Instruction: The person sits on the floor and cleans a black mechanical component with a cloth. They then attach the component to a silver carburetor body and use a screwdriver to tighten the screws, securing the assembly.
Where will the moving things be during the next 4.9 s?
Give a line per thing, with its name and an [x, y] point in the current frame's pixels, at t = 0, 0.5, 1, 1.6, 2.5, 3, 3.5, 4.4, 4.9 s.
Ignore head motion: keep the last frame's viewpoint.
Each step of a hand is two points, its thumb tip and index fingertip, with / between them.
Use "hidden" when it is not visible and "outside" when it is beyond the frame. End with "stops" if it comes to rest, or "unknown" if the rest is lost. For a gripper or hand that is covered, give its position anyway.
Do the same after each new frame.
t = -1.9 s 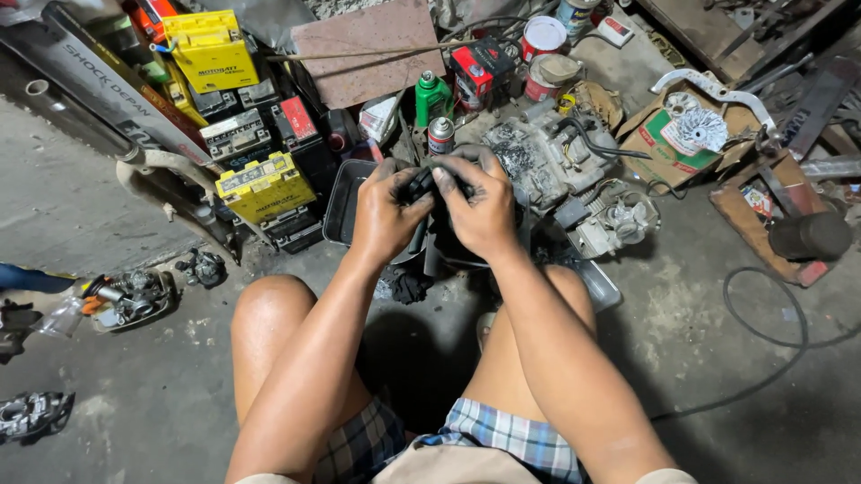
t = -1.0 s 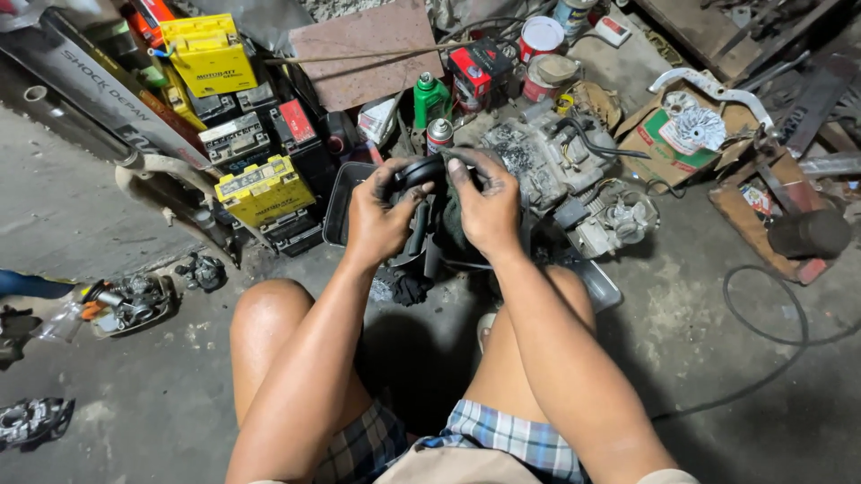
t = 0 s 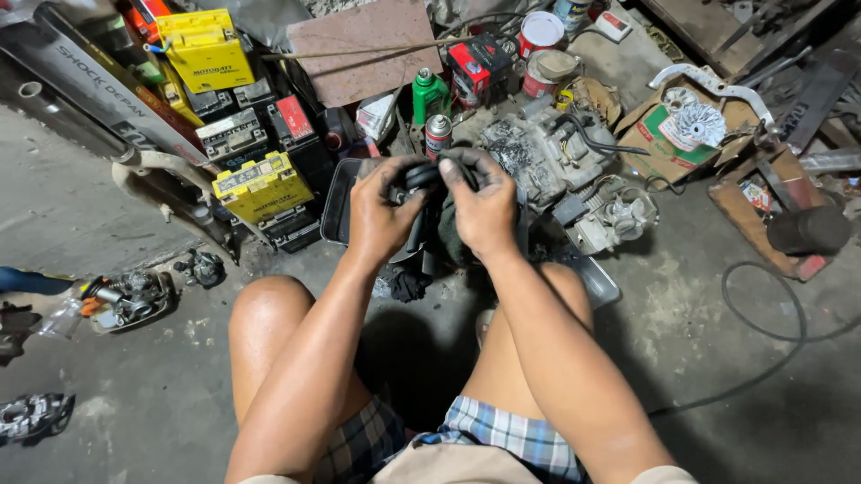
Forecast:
round black carburetor cap: [420, 176] [421, 181] [415, 187] [413, 186] [416, 180] [404, 190] [405, 177] [409, 183] [413, 176]
dark green cloth: [452, 219] [453, 203] [444, 214] [440, 215] [448, 220] [434, 216] [445, 211] [444, 209] [455, 221]
left hand: [425, 191]/[423, 164] [429, 194]/[429, 165] [429, 196]/[426, 173] [425, 202]/[421, 177] [423, 196]/[421, 168] [419, 199]/[414, 175] [425, 192]/[415, 169] [426, 197]/[417, 182] [435, 190]/[420, 172]
right hand: [443, 166]/[445, 155] [440, 169]/[441, 163] [434, 182]/[430, 171] [435, 177]/[429, 170] [444, 172]/[436, 164] [418, 187]/[412, 180] [438, 168]/[430, 163] [435, 177]/[428, 168] [449, 173]/[444, 171]

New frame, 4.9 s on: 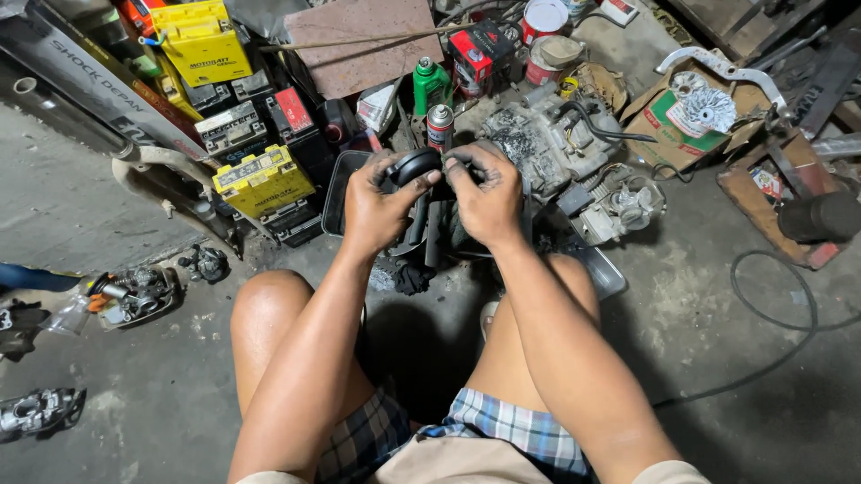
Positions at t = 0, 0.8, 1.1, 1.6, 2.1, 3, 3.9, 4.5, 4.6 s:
left hand: [436, 180]/[421, 162] [434, 176]/[421, 161] [424, 167]/[408, 145] [442, 183]/[422, 143] [429, 172]/[408, 146] [427, 175]/[408, 144] [424, 170]/[403, 139] [422, 166]/[398, 138] [419, 166]/[396, 133]
right hand: [451, 163]/[446, 161] [450, 159]/[443, 154] [461, 152]/[454, 146] [453, 150]/[450, 141] [440, 158]/[441, 151] [447, 155]/[442, 145] [448, 154]/[441, 140] [447, 151]/[450, 139] [454, 148]/[454, 135]

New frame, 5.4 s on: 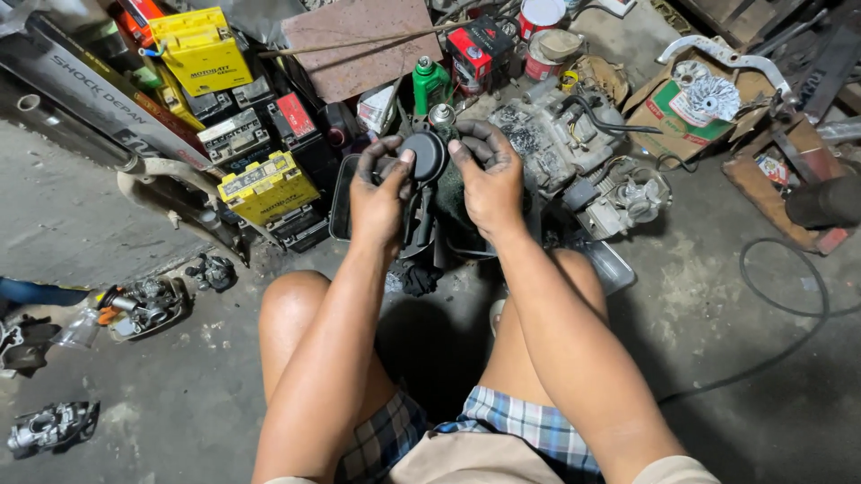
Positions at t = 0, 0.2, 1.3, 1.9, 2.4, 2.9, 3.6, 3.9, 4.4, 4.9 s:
round black carburetor cap: [422, 156] [427, 156] [418, 159] [419, 145] [421, 146] [430, 151] [421, 146] [393, 145] [379, 147] [391, 150]
left hand: [409, 154]/[397, 141] [409, 150]/[407, 146] [407, 145]/[419, 157] [415, 151]/[415, 127] [384, 137]/[408, 143] [434, 154]/[428, 132] [379, 146]/[394, 142] [357, 139]/[375, 137] [344, 136]/[356, 138] [361, 136]/[371, 140]
right hand: [454, 143]/[462, 121] [445, 144]/[457, 124] [432, 155]/[424, 146] [435, 176]/[431, 171] [454, 143]/[451, 135] [443, 167]/[438, 145] [470, 137]/[471, 132] [465, 132]/[469, 123] [436, 186]/[434, 167] [418, 203]/[418, 185]

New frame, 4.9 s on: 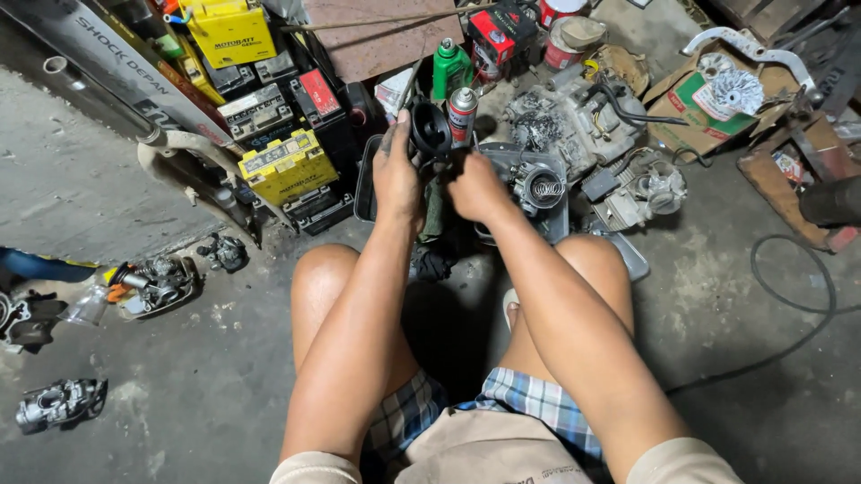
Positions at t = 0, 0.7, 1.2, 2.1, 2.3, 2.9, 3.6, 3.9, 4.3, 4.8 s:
round black carburetor cap: [429, 129] [473, 136] [573, 125] [570, 166] [565, 170] [560, 174] [579, 151] [577, 113] [521, 111] [473, 135]
silver carburetor body with spring: [535, 186] [535, 186] [535, 186] [546, 174] [540, 173] [534, 175] [551, 168] [534, 154] [480, 159] [450, 156]
left hand: [403, 112]/[408, 118] [438, 111]/[468, 130] [502, 143]/[494, 149] [555, 209]/[530, 159] [549, 199]/[531, 157] [538, 197]/[527, 158] [562, 188]/[546, 153] [546, 179]/[520, 139] [489, 188]/[464, 146] [467, 186]/[442, 148]
right hand: [448, 185]/[449, 167] [490, 157]/[492, 115] [549, 135]/[576, 110] [560, 189]/[577, 149] [559, 194]/[573, 152] [554, 196]/[566, 153] [562, 176]/[578, 126] [587, 104]/[580, 94] [524, 110]/[517, 82] [456, 168]/[469, 109]

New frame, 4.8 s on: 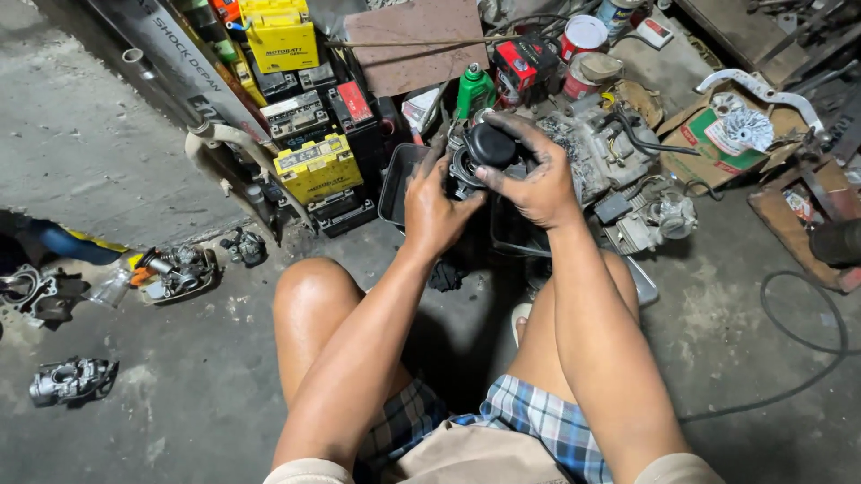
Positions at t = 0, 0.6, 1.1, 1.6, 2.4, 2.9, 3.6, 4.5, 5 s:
round black carburetor cap: [491, 145] [496, 151] [499, 163] [501, 166] [501, 158] [505, 150] [504, 148] [490, 159] [485, 163]
silver carburetor body with spring: [467, 165] [477, 169] [482, 175] [484, 176] [482, 169] [485, 164] [491, 165] [480, 163] [473, 167]
left hand: [481, 196]/[459, 158] [499, 177]/[476, 142] [506, 196]/[489, 145] [508, 201]/[491, 148] [500, 186]/[487, 144] [500, 178]/[485, 144] [503, 173]/[486, 140] [486, 149]/[451, 142] [483, 163]/[461, 145]
right hand: [472, 175]/[489, 121] [483, 180]/[496, 125] [496, 199]/[501, 140] [500, 200]/[508, 138] [485, 191]/[495, 135] [486, 186]/[501, 128] [476, 178]/[497, 124] [472, 188]/[490, 134] [554, 140]/[548, 127]

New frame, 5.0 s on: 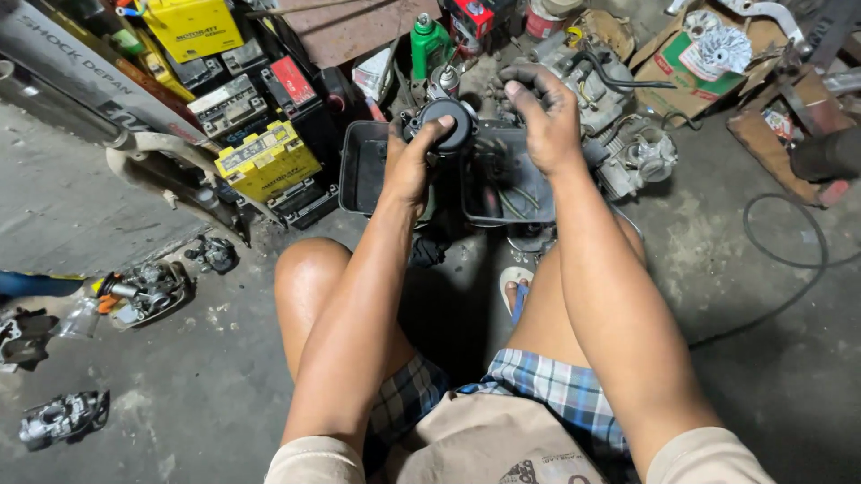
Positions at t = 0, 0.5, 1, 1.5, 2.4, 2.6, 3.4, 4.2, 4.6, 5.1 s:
round black carburetor cap: [444, 125] [492, 108] [527, 105] [514, 110] [502, 109] [494, 107] [446, 100] [429, 106] stops
silver carburetor body with spring: [428, 132] [477, 116] [514, 113] [501, 119] [483, 112] [477, 112] [426, 103] [408, 112] stops
small metal screw: hidden hidden hidden hidden hidden hidden [488, 86] [457, 100] stops
left hand: [440, 125]/[417, 109] [489, 106]/[475, 95] [527, 104]/[500, 91] [513, 101]/[469, 100] [506, 96]/[465, 96] [499, 95]/[459, 94] [439, 99]/[412, 102] [427, 105]/[393, 112] [428, 107]/[387, 108] [429, 107]/[395, 108]
right hand: [511, 91]/[504, 76] [538, 93]/[531, 85] [580, 94]/[573, 93] [536, 156]/[535, 152] [516, 144]/[522, 155] [518, 148]/[522, 153] [500, 101]/[497, 73] [464, 115]/[462, 90] [473, 114]/[463, 92] [476, 114]/[468, 95]

